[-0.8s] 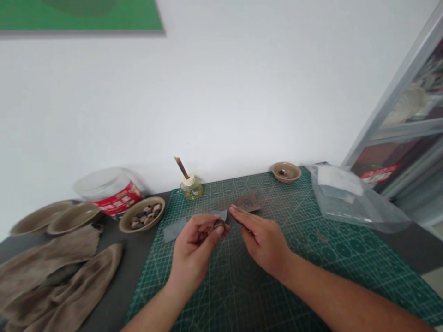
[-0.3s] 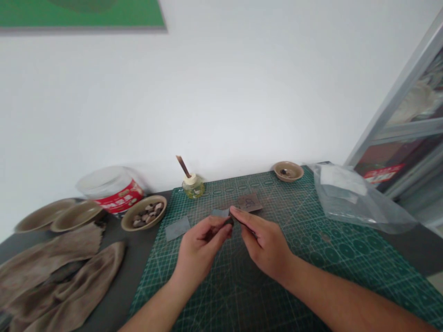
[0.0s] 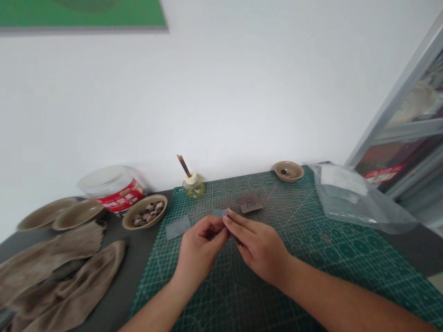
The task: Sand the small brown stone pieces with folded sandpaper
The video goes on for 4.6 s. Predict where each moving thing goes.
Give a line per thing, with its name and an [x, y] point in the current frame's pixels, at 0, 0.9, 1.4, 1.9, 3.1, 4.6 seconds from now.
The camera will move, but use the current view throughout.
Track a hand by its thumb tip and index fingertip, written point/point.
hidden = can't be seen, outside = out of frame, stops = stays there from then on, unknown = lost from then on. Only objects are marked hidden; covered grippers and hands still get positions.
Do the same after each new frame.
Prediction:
small brown stone piece: [229, 221] [228, 222] [226, 225] [225, 227] hidden [220, 223]
folded gray-brown sandpaper: [234, 234] [236, 226] [234, 243] [235, 234] [235, 237] [249, 219]
left hand: [229, 229]/[229, 227] [229, 229]/[228, 230] [228, 230]/[224, 232] [228, 234]/[219, 241] [229, 231]/[225, 233] [224, 228]/[219, 228]
right hand: [240, 238]/[224, 219] [244, 234]/[228, 215] [239, 245]/[222, 221] [240, 242]/[223, 218] [241, 240]/[226, 216] [248, 224]/[252, 221]

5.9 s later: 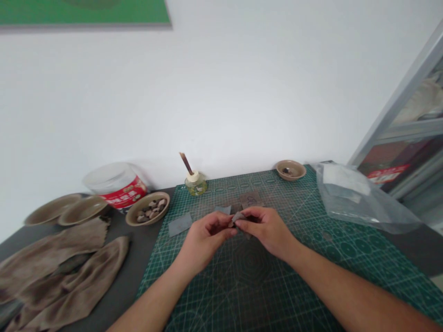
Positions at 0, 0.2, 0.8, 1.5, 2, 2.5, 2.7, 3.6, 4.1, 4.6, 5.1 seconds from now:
folded gray-brown sandpaper: [239, 219] [242, 220] [242, 221] [243, 222] [247, 221] [246, 226] [245, 228] [246, 231] [246, 229] [246, 227] [242, 228]
left hand: [237, 231]/[236, 224] [238, 232]/[235, 224] [238, 233]/[234, 227] [237, 234]/[232, 230] [237, 233]/[229, 229] [236, 233]/[232, 226] [234, 233]/[229, 229] [236, 235]/[230, 233] stops
right hand: [239, 224]/[234, 221] [239, 225]/[235, 223] [239, 226]/[236, 224] [238, 226]/[237, 226] [240, 223]/[237, 220] [240, 230]/[234, 227] [243, 229]/[234, 228] [243, 233]/[233, 230] [239, 233]/[236, 229] [240, 232]/[234, 228] [239, 235]/[236, 231]

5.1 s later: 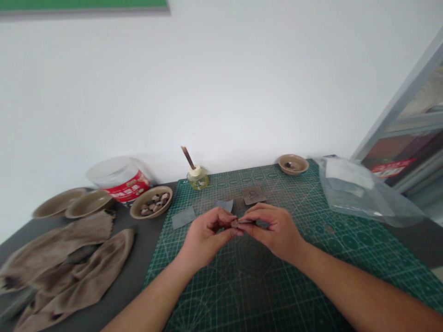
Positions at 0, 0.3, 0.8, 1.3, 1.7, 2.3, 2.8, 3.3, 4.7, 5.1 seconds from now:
small brown stone piece: [234, 224] [234, 223] [234, 222] [229, 214] [231, 213] [238, 219] [237, 224] stops
folded gray-brown sandpaper: [245, 221] [246, 220] [246, 221] [260, 210] [255, 207] [248, 212] [245, 218] [244, 217] [248, 207] [245, 217]
left hand: [241, 232]/[235, 228] [241, 233]/[236, 228] [241, 229]/[234, 227] [235, 221]/[228, 216] [228, 217]/[233, 208] [240, 229]/[237, 219] [244, 233]/[238, 224] [245, 234]/[235, 229] stops
right hand: [242, 228]/[239, 224] [242, 228]/[237, 224] [242, 226]/[237, 220] [253, 215]/[253, 208] [253, 206]/[249, 202] [247, 219]/[249, 212] [242, 225]/[245, 219] [241, 220]/[241, 223] [248, 208]/[247, 211] [242, 222]/[242, 220]

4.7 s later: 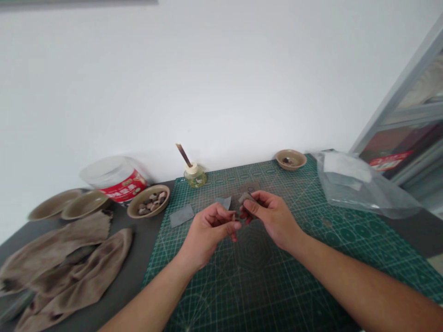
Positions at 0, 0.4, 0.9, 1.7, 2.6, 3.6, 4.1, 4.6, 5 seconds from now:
small brown stone piece: [235, 218] [235, 221] [237, 218] [228, 211] [230, 212] [229, 211] [227, 205] [227, 209] [226, 211]
folded gray-brown sandpaper: [245, 203] [242, 213] [250, 196] [242, 210] [247, 210] [238, 217] [239, 203] [237, 216] [237, 219]
left hand: [241, 227]/[231, 222] [241, 229]/[230, 226] [239, 229]/[236, 217] [230, 216]/[226, 212] [232, 217]/[228, 213] [232, 216]/[230, 218] [230, 212]/[226, 214] [231, 215]/[227, 218] [230, 216]/[225, 218]
right hand: [245, 204]/[244, 207] [239, 219]/[239, 216] [247, 200]/[249, 192] [238, 222]/[240, 207] [241, 219]/[244, 205] [241, 222]/[227, 209] [247, 214]/[235, 201] [243, 223]/[227, 205] [243, 224]/[228, 204]

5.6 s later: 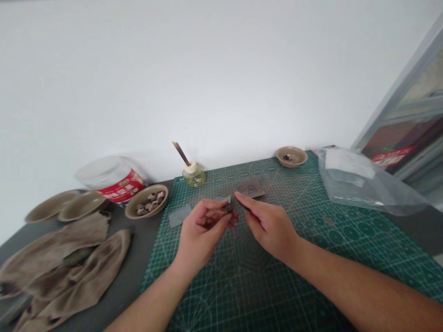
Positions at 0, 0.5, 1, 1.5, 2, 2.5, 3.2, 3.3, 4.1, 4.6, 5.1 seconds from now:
small brown stone piece: [228, 208] [229, 212] [224, 209] [227, 212] [228, 211] [252, 231] [261, 233] [260, 232] [264, 237] [261, 238] [262, 227]
folded gray-brown sandpaper: [242, 205] [238, 217] [241, 206] [235, 216] [252, 230] [261, 247] [261, 247] [260, 247] [259, 244] stops
left hand: [231, 217]/[227, 209] [232, 219]/[229, 223] [229, 216]/[223, 220] [232, 220]/[225, 224] [233, 217]/[228, 213] [253, 238]/[245, 226] [252, 246]/[264, 233] [252, 246]/[263, 233] [251, 244]/[260, 227] [250, 244]/[257, 227] [245, 238]/[254, 226]
right hand: [249, 214]/[235, 195] [244, 223]/[228, 204] [246, 217]/[232, 197] [242, 227]/[228, 203] [251, 231]/[248, 217] [254, 243]/[252, 233] [263, 246]/[261, 244] [262, 247]/[261, 247] [263, 242]/[264, 243] [264, 249]/[262, 250] [262, 240]/[263, 243]

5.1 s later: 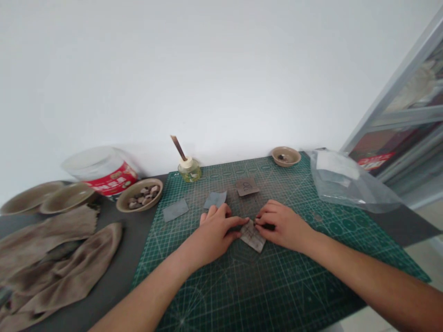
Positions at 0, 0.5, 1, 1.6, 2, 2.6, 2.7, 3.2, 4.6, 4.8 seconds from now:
small brown stone piece: [256, 222] [255, 228] [249, 226] [248, 228] [249, 233] [250, 235] [250, 234] [250, 234] [252, 223] [252, 223]

